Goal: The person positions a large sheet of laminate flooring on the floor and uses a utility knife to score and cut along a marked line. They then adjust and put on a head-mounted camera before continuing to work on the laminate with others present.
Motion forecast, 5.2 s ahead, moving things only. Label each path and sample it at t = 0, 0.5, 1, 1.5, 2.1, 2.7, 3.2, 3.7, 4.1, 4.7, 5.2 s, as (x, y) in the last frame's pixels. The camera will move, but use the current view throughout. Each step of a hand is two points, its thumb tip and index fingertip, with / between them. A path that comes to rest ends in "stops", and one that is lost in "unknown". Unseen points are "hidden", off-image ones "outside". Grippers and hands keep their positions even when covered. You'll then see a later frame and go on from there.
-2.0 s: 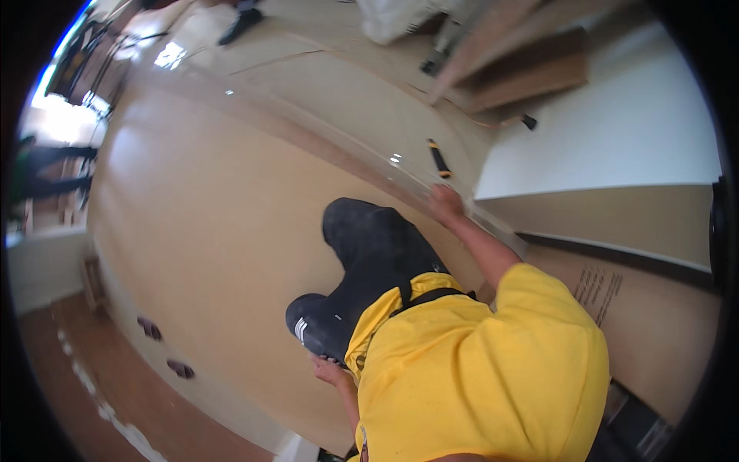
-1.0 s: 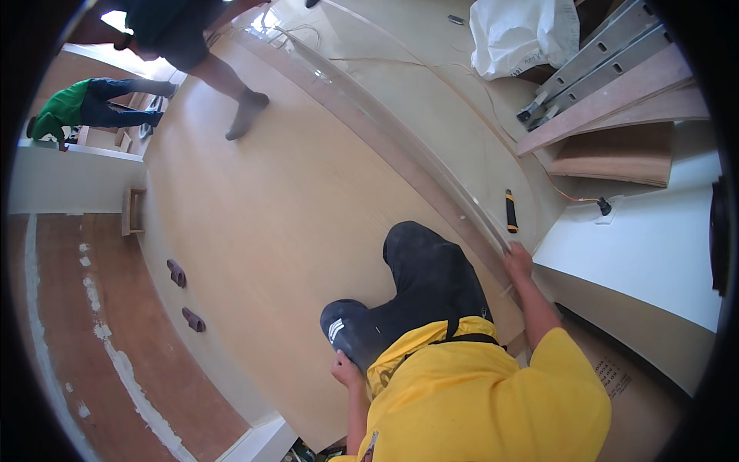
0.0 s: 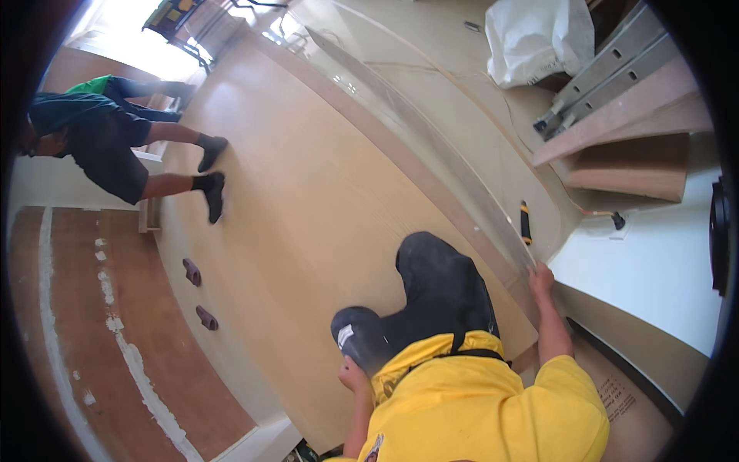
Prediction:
long narrow laminate strip: (445, 147) (444, 145) (461, 161) (448, 140) stops
left hand: (347, 356)/(355, 368) (346, 354)/(352, 368) (350, 350)/(354, 356) (272, 347)/(271, 346) (309, 343)/(293, 334) (325, 337)/(320, 330) (259, 332)/(264, 329) (273, 368)/(282, 364) (265, 320)/(271, 319) (284, 251)/(290, 259) (308, 45)/(313, 65)
right hand: (528, 268)/(535, 263) (528, 253)/(536, 246) (526, 251)/(534, 246) (491, 272)/(495, 256) (483, 302)/(492, 267) (411, 219)/(418, 205) (545, 297)/(554, 299) (540, 134)/(544, 138) (594, 264)/(593, 261) (586, 136)/(583, 148) outside

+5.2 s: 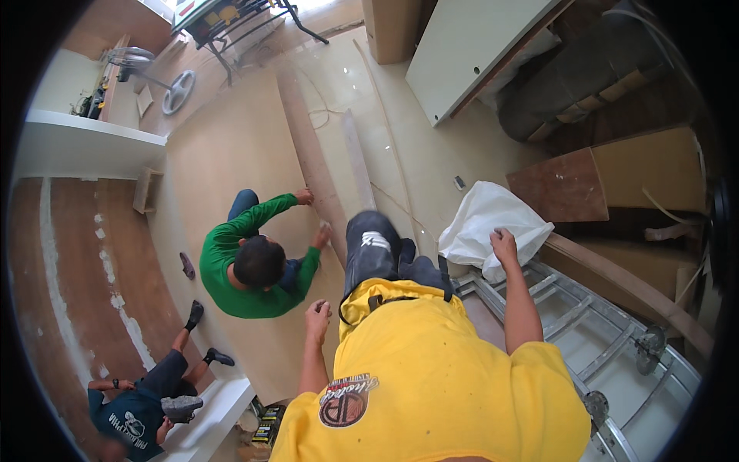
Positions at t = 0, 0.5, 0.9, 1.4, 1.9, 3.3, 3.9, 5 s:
orange extension cord: (322, 114) (322, 114) (322, 114) (322, 114) (322, 114) (322, 114) (319, 116) (330, 94)
large reddish-brown laminate sheet: (318, 173) (318, 173) (318, 173) (318, 173) (318, 173) (311, 152) (302, 135) (306, 142)
left hand: (327, 303)/(325, 301) (358, 252)/(360, 256) (307, 137)/(311, 142) (333, 133)/(341, 137) (321, 141)/(333, 146) (319, 117)/(318, 126) (319, 118)/(321, 119) (339, 90)/(341, 90)
right hand: (491, 234)/(495, 227) (449, 144)/(452, 141) (410, 74)/(411, 71) (362, 60)/(364, 58) (330, 113)/(330, 112) (296, 104)/(300, 106) (288, 83)/(296, 84) (283, 70)/(285, 73)

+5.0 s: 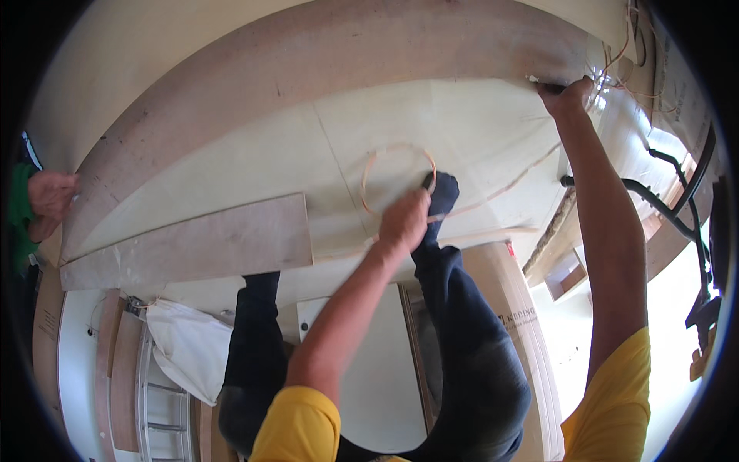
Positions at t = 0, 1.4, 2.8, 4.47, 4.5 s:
orange extension cord: (416, 196) (292, 407) hidden hidden hidden
large reddish-brown laminate sheet: (283, 64) (19, 210) stops
left hand: (426, 202)/(422, 202) (265, 439)/(266, 428) outside/(123, 456) (84, 378)/(85, 376) (75, 375)/(77, 373)
right hand: (580, 73)/(565, 60) outside/(501, 451) (70, 365)/(73, 352) unknown

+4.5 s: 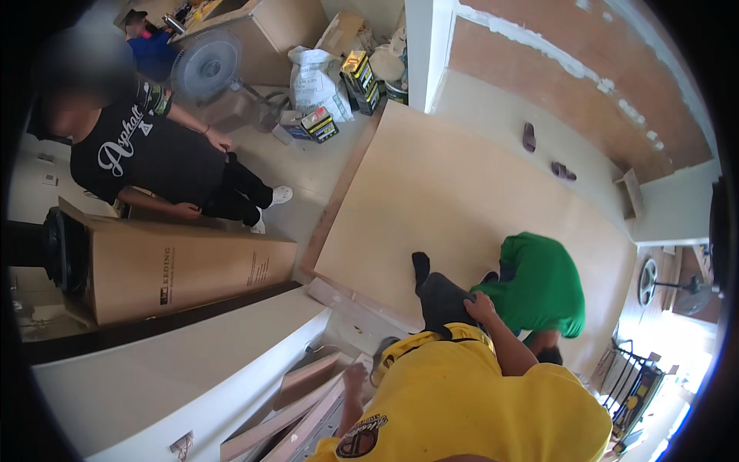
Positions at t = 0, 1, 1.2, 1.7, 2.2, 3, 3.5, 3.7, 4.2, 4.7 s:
left hand: (366, 366)/(366, 367) (293, 209)/(295, 213) (286, 161)/(288, 166) (342, 148)/(339, 159) (367, 125)/(360, 136) (346, 121)/(345, 138) (331, 132)/(330, 142) (324, 121)/(329, 132) (314, 87)/(313, 90) (356, 74)/(355, 86)
right hand: (464, 299)/(471, 292) (419, 166)/(427, 173) (410, 148)/(418, 156) (435, 123)/(440, 129) (435, 94)/(439, 100) (419, 106)/(422, 109) (357, 16)/(360, 17) outside (361, 38)/(365, 37) (465, 141)/(468, 150)

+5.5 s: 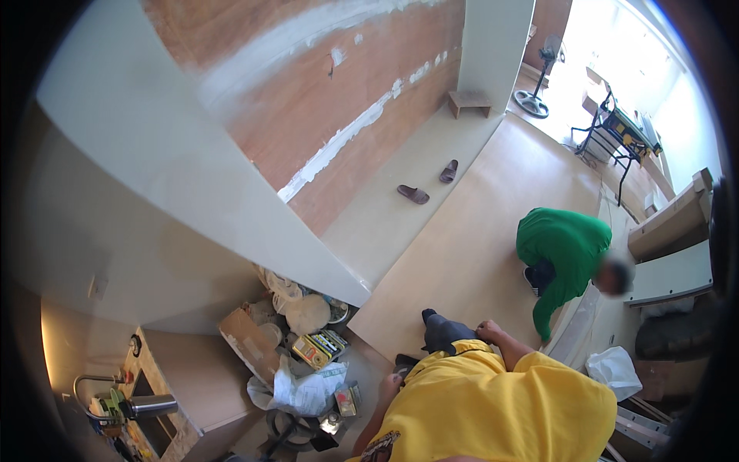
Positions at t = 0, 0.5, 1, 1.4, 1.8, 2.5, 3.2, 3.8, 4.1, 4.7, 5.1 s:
left hand: (401, 375)/(398, 375) (391, 349)/(388, 350) (375, 245)/(373, 247) (363, 177)/(362, 179) (358, 155)/(358, 157) (411, 125)/(411, 127) (445, 123)/(444, 130) (445, 115)/(443, 117) (442, 123)/(442, 126) (424, 160)/(429, 163) (415, 188)/(423, 192)
right hand: (477, 329)/(477, 331) (491, 291)/(490, 297) (491, 224)/(490, 228) (473, 257)/(469, 259) (407, 237)/(404, 242) (417, 203)/(414, 204) (404, 184)/(401, 183) (407, 154)/(403, 155) (402, 154)/(397, 159) (379, 197)/(376, 200) (374, 231)/(370, 236)

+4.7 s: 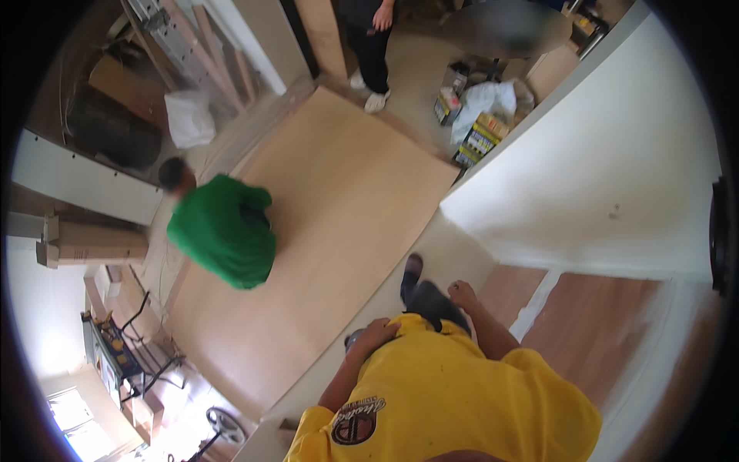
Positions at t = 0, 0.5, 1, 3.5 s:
left hand: (397, 328)/(388, 331) (420, 271)/(405, 276) (395, 187)/(382, 195) (358, 135)/(358, 141)
right hand: (447, 292)/(449, 292) (453, 245)/(455, 243) (431, 208)/(434, 214) outside

